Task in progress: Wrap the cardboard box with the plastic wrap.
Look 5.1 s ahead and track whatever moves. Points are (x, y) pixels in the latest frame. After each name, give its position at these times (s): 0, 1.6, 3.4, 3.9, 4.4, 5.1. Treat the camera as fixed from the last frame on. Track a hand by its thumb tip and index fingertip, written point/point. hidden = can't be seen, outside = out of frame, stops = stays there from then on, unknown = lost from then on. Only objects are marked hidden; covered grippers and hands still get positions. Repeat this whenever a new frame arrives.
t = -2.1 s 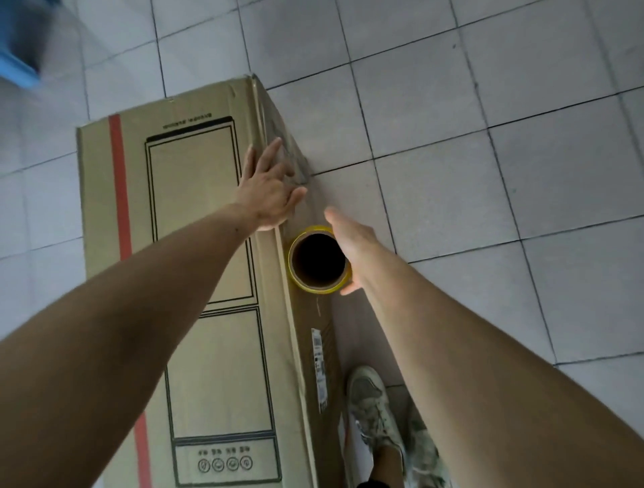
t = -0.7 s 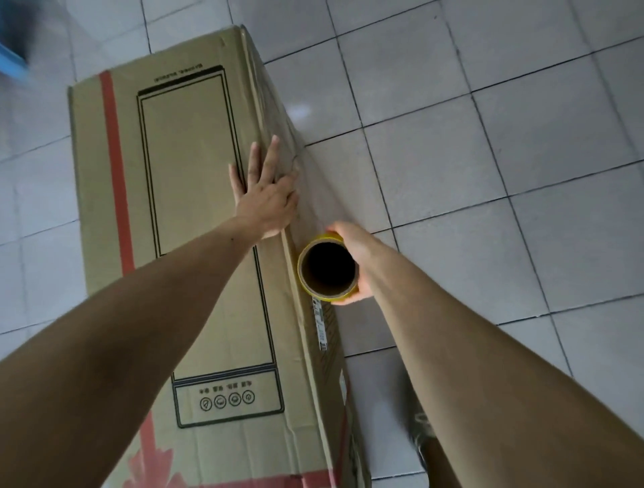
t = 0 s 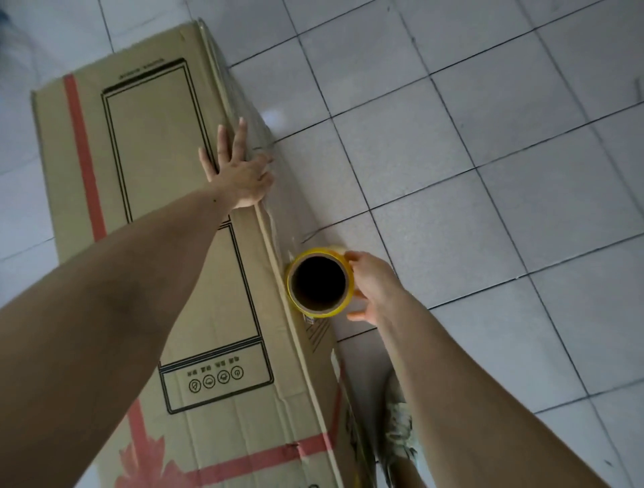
yellow roll of plastic wrap: (322, 279) (348, 373) hidden outside outside outside
left hand: (270, 173)/(270, 165) (302, 264)/(279, 242) unknown
right hand: (355, 260)/(350, 259) (335, 340)/(344, 358) unknown

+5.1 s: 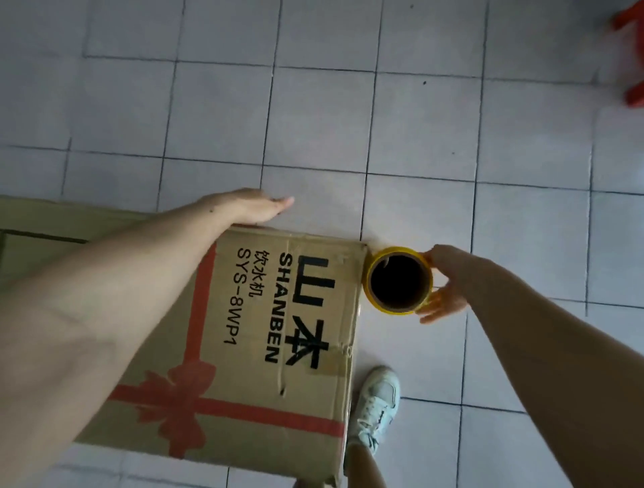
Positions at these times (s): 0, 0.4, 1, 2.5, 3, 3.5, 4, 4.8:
yellow roll of plastic wrap: (399, 280) (394, 289) (389, 309) (374, 445) (368, 463) outside outside (252, 480)
left hand: (295, 202)/(274, 206) (382, 235)/(346, 235) (392, 236)/(360, 234) (375, 319)/(358, 279) (372, 399)/(348, 364) (371, 387)/(351, 354) (360, 476)/(346, 422) outside/(354, 455)
right hand: (411, 265)/(418, 282) (404, 251)/(391, 290) (409, 255)/(408, 269) (396, 453)/(365, 457) (381, 414)/(382, 417) outside (346, 485)/(306, 480) outside

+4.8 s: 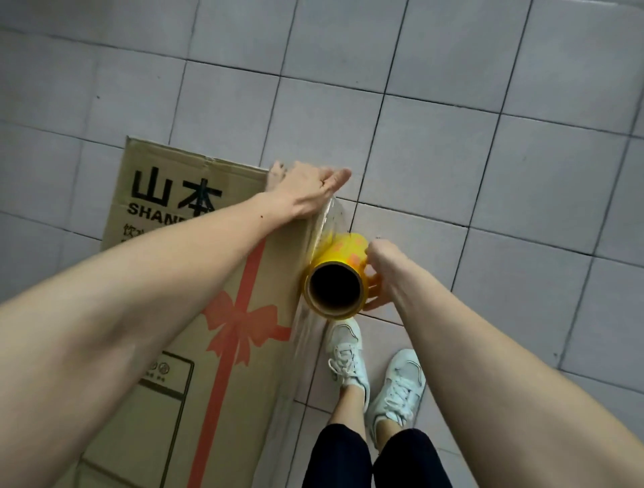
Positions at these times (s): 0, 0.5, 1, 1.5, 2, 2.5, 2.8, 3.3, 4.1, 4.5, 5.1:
yellow roll of plastic wrap: (339, 274) (354, 318) (325, 333) (330, 370) (307, 384) (306, 429) (295, 453) (280, 479) outside outside outside
left hand: (349, 175)/(335, 177) (344, 197)/(334, 178) (339, 260)/(332, 244) (338, 255)/(325, 242) (307, 333)/(299, 310) (314, 325)/(309, 305) (314, 328)/(312, 305) (283, 398)/(293, 361) (271, 448)/(282, 411) (274, 451)/(281, 410) (269, 487)/(279, 449)
right hand: (364, 255)/(360, 269) (367, 308)/(344, 337) (347, 307)/(338, 318) (327, 361)/(320, 376) (329, 376)/(327, 362) (300, 417)/(304, 423) (304, 469)/(278, 469) (285, 449)/(282, 459) outside/(296, 487) outside outside

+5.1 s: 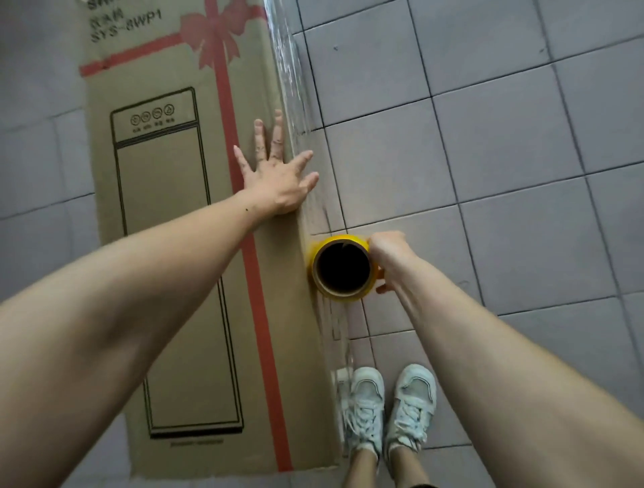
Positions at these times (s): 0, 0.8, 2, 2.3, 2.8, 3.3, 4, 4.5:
yellow roll of plastic wrap: (344, 266) (360, 331) (367, 401) (365, 401) (346, 477) outside (272, 486) (257, 485)
left hand: (317, 175)/(312, 150) (314, 183)/(308, 170) (357, 299)/(329, 277) (352, 328)/(334, 297) (345, 334)/(328, 295) (360, 431)/(340, 388) (364, 429)/(335, 385) (346, 447)/(343, 417)
right hand: (370, 238)/(366, 238) (372, 326)/(355, 344) (389, 374)/(379, 383) (337, 380)/(375, 384) outside (348, 471)/(334, 480) outside (290, 470)/(273, 470)

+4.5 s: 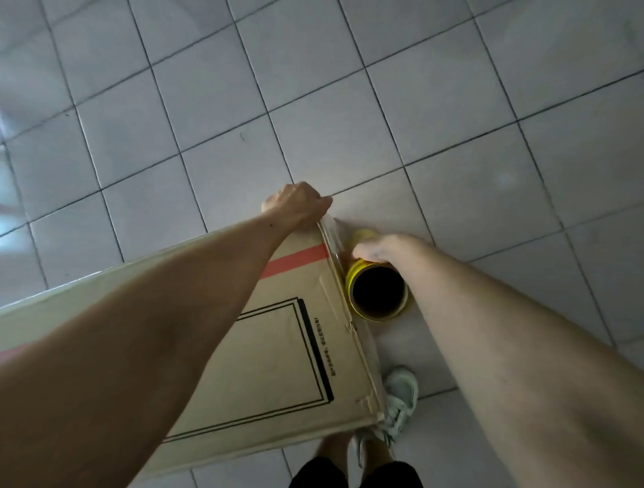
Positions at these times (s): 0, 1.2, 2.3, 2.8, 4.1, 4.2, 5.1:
yellow roll of plastic wrap: (374, 278) (419, 392) (339, 447) (327, 446) (239, 479) (221, 475) outside
left hand: (325, 199)/(315, 209) (352, 270)/(328, 229) (404, 371)/(375, 334) (397, 413)/(367, 391) (354, 425)/(377, 411) (353, 424)/(373, 409) (277, 446)/(298, 421)
right hand: (351, 247)/(357, 264) (432, 384)/(413, 410) (346, 465)/(315, 441) (361, 430)/(346, 434) outside/(224, 466) outside/(193, 470) outside/(194, 477)

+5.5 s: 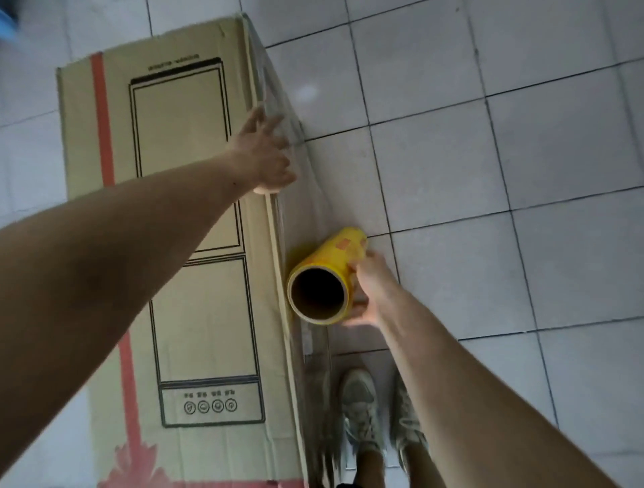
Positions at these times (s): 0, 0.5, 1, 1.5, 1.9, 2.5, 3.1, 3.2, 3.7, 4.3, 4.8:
yellow roll of plastic wrap: (328, 274) (344, 303) (331, 340) (336, 384) (341, 412) (355, 453) outside (345, 483) outside outside outside
left hand: (298, 174)/(286, 160) (308, 206)/(300, 203) (310, 256)/(290, 240) (317, 276)/(294, 245) (319, 310)/(297, 282) (315, 330)/(306, 295) (329, 407)/(318, 369) (328, 407)/(312, 367) (327, 418)/(296, 374) (336, 472)/(286, 433) outside/(341, 443)
right hand: (349, 259)/(350, 266) (334, 275)/(340, 302) (354, 323)/(345, 335) (338, 351)/(341, 372) (372, 410)/(367, 407) (352, 433)/(352, 450) (331, 446)/(350, 425) (312, 460)/(344, 431) outside outside outside

